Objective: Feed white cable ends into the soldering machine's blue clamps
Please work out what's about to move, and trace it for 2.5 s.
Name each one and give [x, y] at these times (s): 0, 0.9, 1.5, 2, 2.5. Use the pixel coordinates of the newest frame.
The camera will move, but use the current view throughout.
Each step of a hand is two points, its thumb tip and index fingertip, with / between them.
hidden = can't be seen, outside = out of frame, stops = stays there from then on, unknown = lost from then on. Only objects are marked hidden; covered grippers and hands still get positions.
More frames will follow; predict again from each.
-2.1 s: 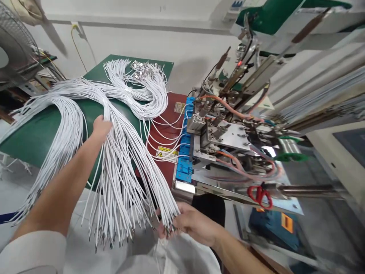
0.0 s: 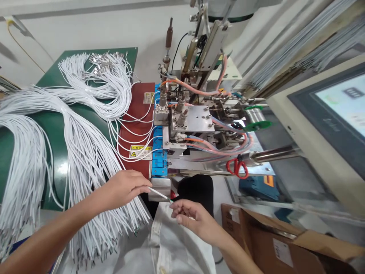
single white cable: [153, 190] [165, 164] [162, 163] stops
left hand: [149, 187]/[153, 187] [171, 164]/[176, 164] [166, 164]/[170, 164] stops
right hand: [175, 216]/[171, 207] [180, 168]/[178, 165] [175, 164]/[172, 163] [174, 163]/[171, 164] [172, 162]/[170, 164]

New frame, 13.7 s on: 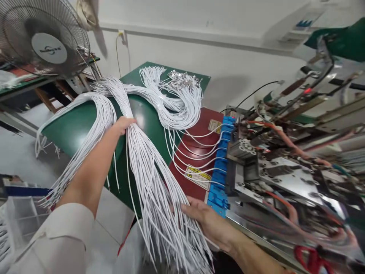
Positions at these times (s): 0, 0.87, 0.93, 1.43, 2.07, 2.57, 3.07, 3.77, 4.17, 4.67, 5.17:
large bundle of white cables: [139, 145] [133, 144] [132, 142] [141, 135] [146, 131] [146, 134] [147, 132] [147, 135] [151, 137] stops
left hand: [135, 117]/[135, 118] [132, 121]/[129, 117] [133, 121]/[129, 118] [140, 112]/[137, 111] [147, 111]/[143, 111] [146, 113]/[143, 111] [147, 109]/[143, 109] [145, 112]/[141, 112] [178, 181]/[180, 180] [169, 181]/[172, 181] [175, 206]/[168, 195]
right hand: [184, 201]/[179, 204] [187, 209]/[185, 220] [186, 208]/[184, 211] [174, 213]/[172, 220] [162, 143]/[166, 158] [174, 150]/[170, 151] [165, 190]/[168, 185] [176, 198]/[176, 194] [183, 190]/[180, 189] [178, 189]/[181, 194] [194, 171]/[195, 175]

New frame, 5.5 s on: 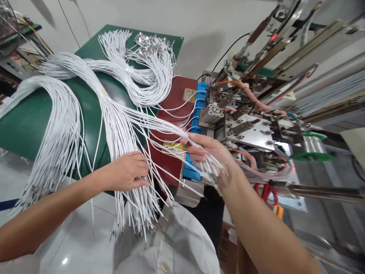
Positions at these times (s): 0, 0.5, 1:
left hand: [150, 184]/[144, 181] [148, 157]/[148, 161] [158, 149]/[166, 147]
right hand: [183, 141]/[182, 144] [171, 166]/[168, 168] [172, 186]/[166, 183]

